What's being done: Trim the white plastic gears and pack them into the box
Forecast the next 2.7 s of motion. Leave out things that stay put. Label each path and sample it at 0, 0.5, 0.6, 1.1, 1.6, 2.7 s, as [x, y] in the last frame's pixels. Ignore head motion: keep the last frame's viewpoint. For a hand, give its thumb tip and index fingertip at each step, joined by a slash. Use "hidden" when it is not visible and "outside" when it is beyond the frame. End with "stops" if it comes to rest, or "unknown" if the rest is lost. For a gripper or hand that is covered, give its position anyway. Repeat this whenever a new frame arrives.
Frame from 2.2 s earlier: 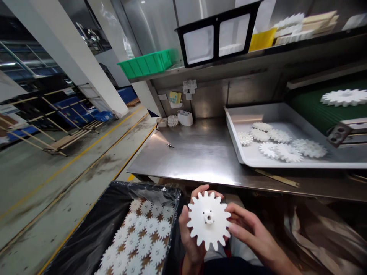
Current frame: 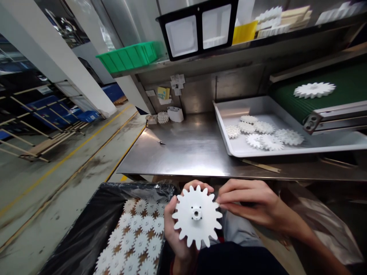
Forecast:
left hand: [175, 194]/[196, 186] [178, 192]/[200, 190] [175, 193]/[195, 188] [171, 196]/[191, 189] [170, 197]/[188, 185] [169, 201]/[182, 187]
right hand: [224, 209]/[216, 209] [218, 209]/[216, 211] [216, 201]/[215, 207] [227, 222]/[222, 218] [223, 211]/[222, 213] [221, 219]/[218, 218]

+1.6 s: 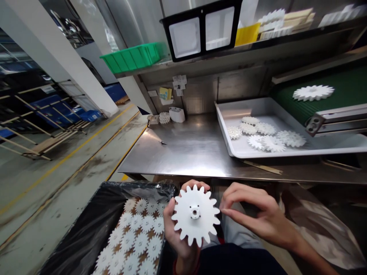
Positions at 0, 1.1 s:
right hand: [225, 211]/[224, 213] [222, 219]/[220, 218]

